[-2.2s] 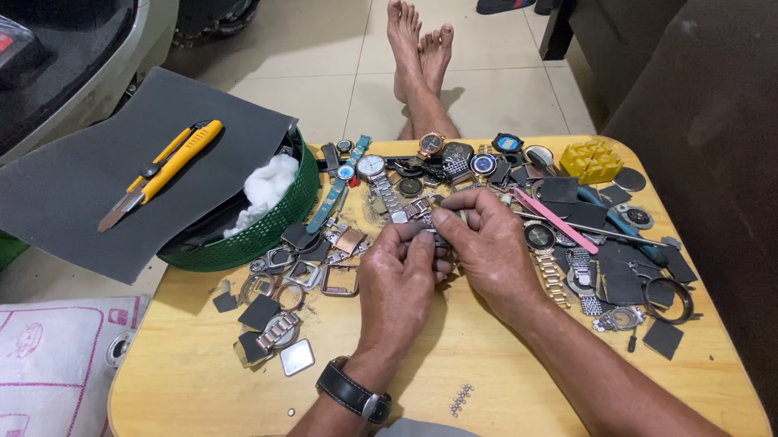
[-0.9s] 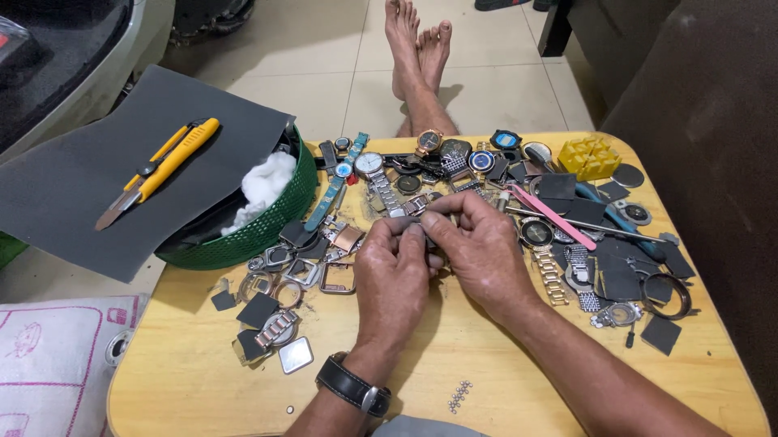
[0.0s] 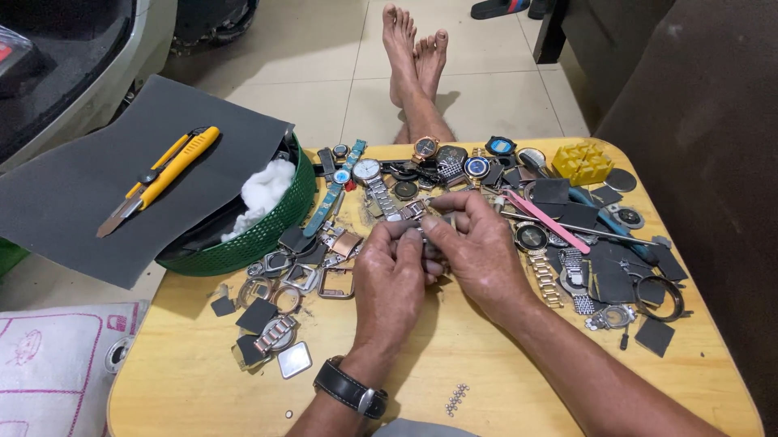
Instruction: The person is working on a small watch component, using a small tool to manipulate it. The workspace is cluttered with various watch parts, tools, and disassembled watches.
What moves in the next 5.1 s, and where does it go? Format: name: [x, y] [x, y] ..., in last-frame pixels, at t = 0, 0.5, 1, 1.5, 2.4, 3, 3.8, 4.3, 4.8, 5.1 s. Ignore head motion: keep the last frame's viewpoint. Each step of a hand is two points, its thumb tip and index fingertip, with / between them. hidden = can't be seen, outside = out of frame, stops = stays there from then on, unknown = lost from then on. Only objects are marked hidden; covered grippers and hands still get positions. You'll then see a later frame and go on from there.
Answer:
small silver watch case: [418, 231] [426, 231] [425, 234] [421, 233] [428, 237] [425, 234] [430, 230] [425, 230] [438, 233] [435, 233]
left hand: [412, 237]/[424, 230] [419, 238]/[430, 237] [416, 237]/[426, 236] [416, 233]/[425, 232] [419, 242]/[431, 232] [416, 240]/[427, 231] [427, 244]/[429, 230] stops
right hand: [429, 218]/[435, 205] [437, 211]/[442, 202] [434, 215]/[441, 204] [428, 218]/[433, 208] [436, 218]/[442, 202] [440, 219]/[444, 201] [442, 218]/[444, 203] [438, 225]/[440, 204] [446, 211]/[449, 200] [441, 214]/[446, 203]

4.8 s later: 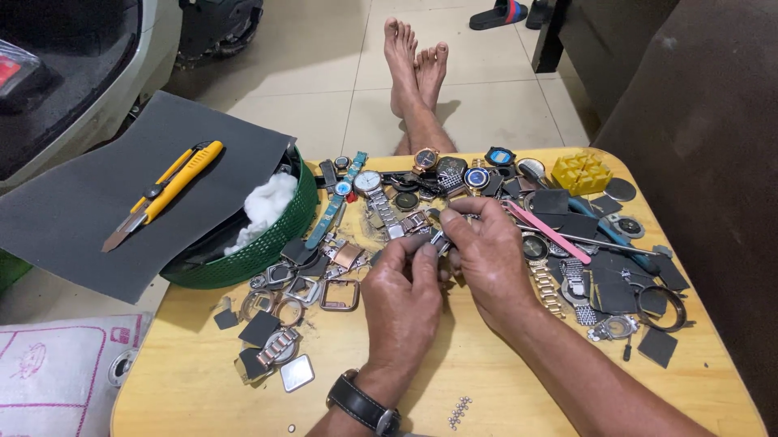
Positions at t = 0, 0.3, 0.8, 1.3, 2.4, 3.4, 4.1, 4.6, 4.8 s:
right hand: [445, 220]/[448, 209] [441, 222]/[445, 211] [436, 223]/[444, 212] [440, 222]/[446, 211] [443, 217]/[446, 210] [435, 238]/[440, 216] [440, 226]/[446, 214] [439, 226]/[445, 217] [432, 234]/[436, 218]

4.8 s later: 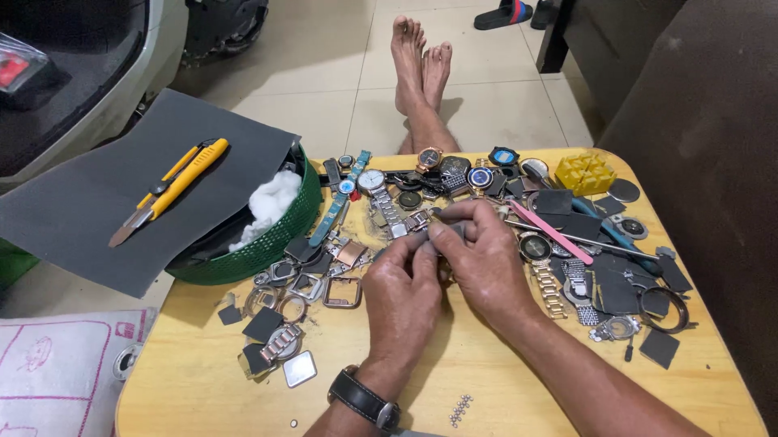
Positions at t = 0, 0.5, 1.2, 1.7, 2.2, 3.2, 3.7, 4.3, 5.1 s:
small silver watch case: [434, 243] [435, 240] [452, 244] [452, 249] [434, 241] [424, 246] [431, 247] stops
small folded piece of dark sandpaper: [450, 226] [449, 219] [467, 222] [456, 224] [454, 228] [446, 228] [441, 223] stops
left hand: [434, 250]/[442, 242] [436, 250]/[442, 241] [451, 250]/[461, 246] [447, 258]/[455, 250] [432, 247]/[439, 237] [414, 247]/[422, 224] [423, 253]/[434, 233] [428, 256]/[436, 237] [431, 250]/[437, 233]
right hand: [435, 233]/[440, 217] [441, 225]/[445, 213] [462, 235]/[473, 212] [461, 231]/[467, 216] [443, 235]/[453, 205] [436, 232]/[446, 213] [437, 229]/[444, 218] [440, 219]/[450, 215] [431, 221]/[444, 212]

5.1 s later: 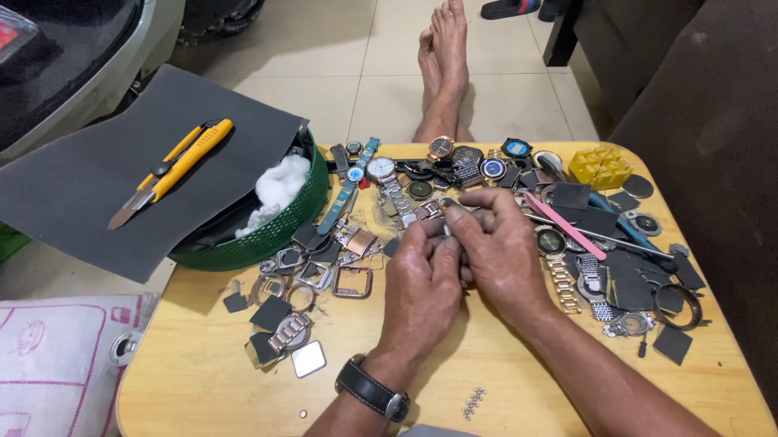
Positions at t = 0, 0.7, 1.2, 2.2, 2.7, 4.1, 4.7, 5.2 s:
left hand: [449, 241]/[455, 223] [451, 243]/[458, 227] [451, 246]/[449, 222] [439, 238]/[443, 219] [456, 245]/[461, 230] [440, 239]/[442, 221] [446, 241]/[450, 224] [463, 251]/[465, 236]

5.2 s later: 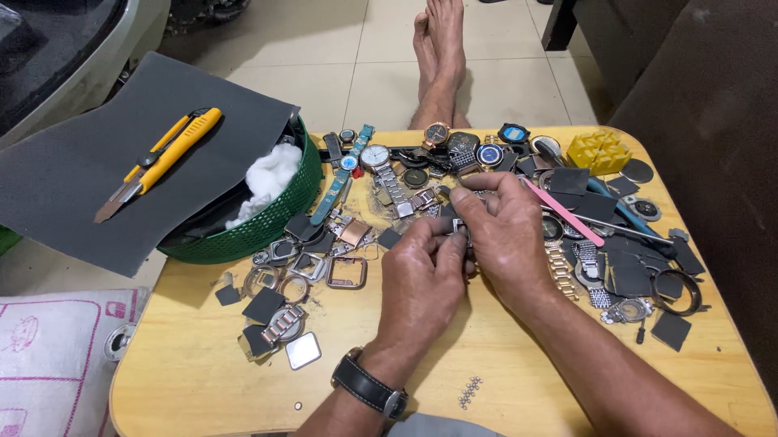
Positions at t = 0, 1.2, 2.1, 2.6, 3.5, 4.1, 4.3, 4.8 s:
small silver watch case: [458, 227] [455, 228] [449, 223] [439, 223] [440, 221] [439, 221] [448, 224] [456, 228]
left hand: [459, 240]/[461, 226] [456, 239]/[459, 221] [450, 234]/[454, 217] [440, 234]/[444, 213] [442, 230]/[444, 214] [443, 231]/[445, 214] [450, 233]/[451, 217] [458, 239]/[459, 221]
right hand: [458, 192]/[467, 181] [459, 196]/[465, 187] [455, 195]/[461, 183] [441, 208]/[440, 202] [450, 206]/[453, 188] [448, 204]/[456, 186] [453, 198]/[460, 187] [455, 196]/[464, 185]

